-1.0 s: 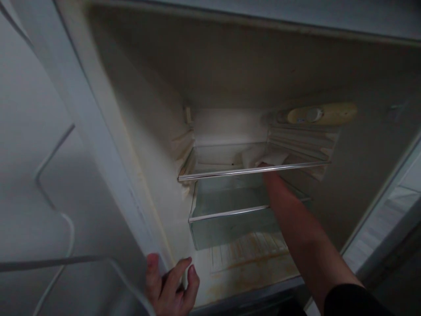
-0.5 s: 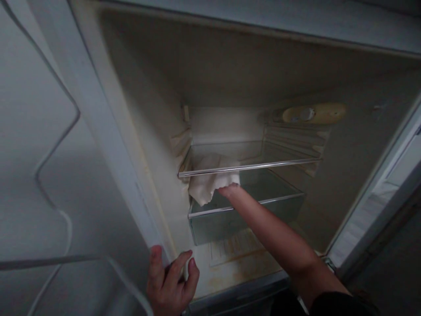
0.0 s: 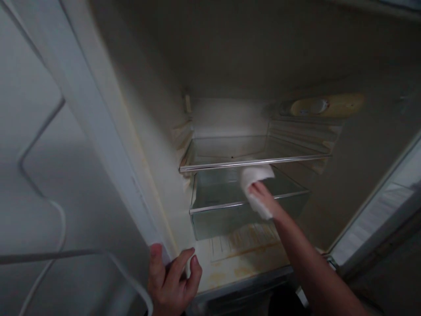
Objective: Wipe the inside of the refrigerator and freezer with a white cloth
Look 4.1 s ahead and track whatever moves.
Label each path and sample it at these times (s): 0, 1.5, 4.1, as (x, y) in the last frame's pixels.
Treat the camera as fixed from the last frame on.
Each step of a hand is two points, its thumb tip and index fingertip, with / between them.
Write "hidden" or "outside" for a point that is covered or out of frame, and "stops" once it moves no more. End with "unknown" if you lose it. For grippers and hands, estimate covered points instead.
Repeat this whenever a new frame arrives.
white cloth: (255, 184) (263, 170) (263, 170)
left hand: (188, 254)/(193, 253) (184, 255)/(190, 261) (186, 256)/(195, 262)
right hand: (241, 185)/(240, 190) (251, 166)/(255, 161) (251, 166)/(255, 162)

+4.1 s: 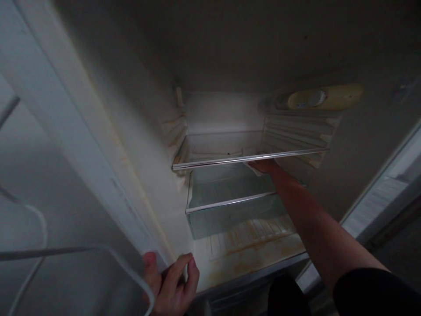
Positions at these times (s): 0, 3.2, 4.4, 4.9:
white cloth: (260, 166) (257, 170) (251, 175) (210, 200)
right hand: (248, 162)/(251, 158) (243, 166)/(250, 160) (235, 177)/(242, 169) (194, 205)/(200, 190)

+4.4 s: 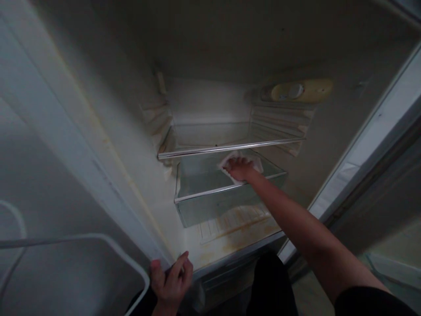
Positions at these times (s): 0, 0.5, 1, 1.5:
white cloth: (238, 165) (199, 189) (268, 172) (243, 180)
right hand: (223, 167)/(230, 160) (182, 195)/(188, 181) (259, 170)/(262, 166) (232, 195)/(236, 178)

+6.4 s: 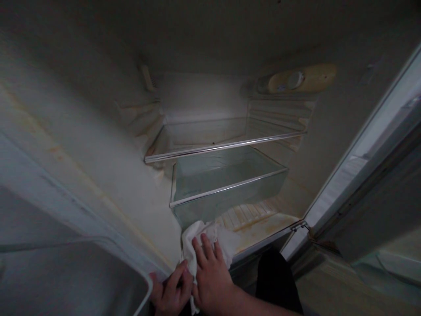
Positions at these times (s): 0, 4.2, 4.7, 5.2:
white cloth: (207, 243) (243, 213) (236, 218) (247, 234)
clear green-tinted crisper drawer: (226, 187) (226, 187) (226, 187) (232, 202)
left hand: (182, 268)/(188, 272) (184, 286)/(179, 279) (189, 300)/(191, 296) (190, 305)/(192, 304)
right hand: (184, 289)/(183, 256) (240, 220)/(239, 217) (244, 202)/(237, 203) unknown

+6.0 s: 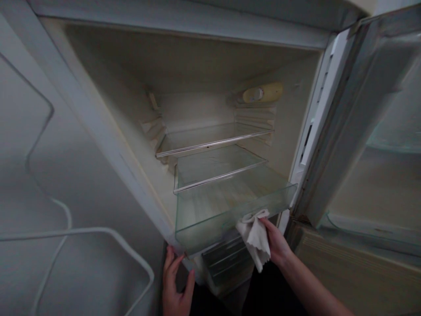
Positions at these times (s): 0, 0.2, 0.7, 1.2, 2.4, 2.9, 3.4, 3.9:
white cloth: (255, 237) (264, 254) (286, 285) (197, 187) (246, 204) (201, 224) (242, 203) hidden
clear green-tinted crisper drawer: (230, 209) (235, 217) (240, 234) (231, 241) (232, 239) (235, 238) (232, 239) (229, 237)
left hand: (190, 271)/(184, 258) (189, 276)/(176, 258) (206, 289)/(191, 264) (210, 293)/(196, 278) (209, 293)/(195, 280) (207, 292)/(195, 278) (208, 293)/(195, 277) (207, 288)/(193, 273)
right hand: (256, 218)/(253, 217) (264, 231)/(261, 227) (289, 261)/(283, 260) (210, 197)/(205, 195) (243, 211)/(228, 192) (197, 245)/(186, 217) (253, 215)/(231, 193) unknown

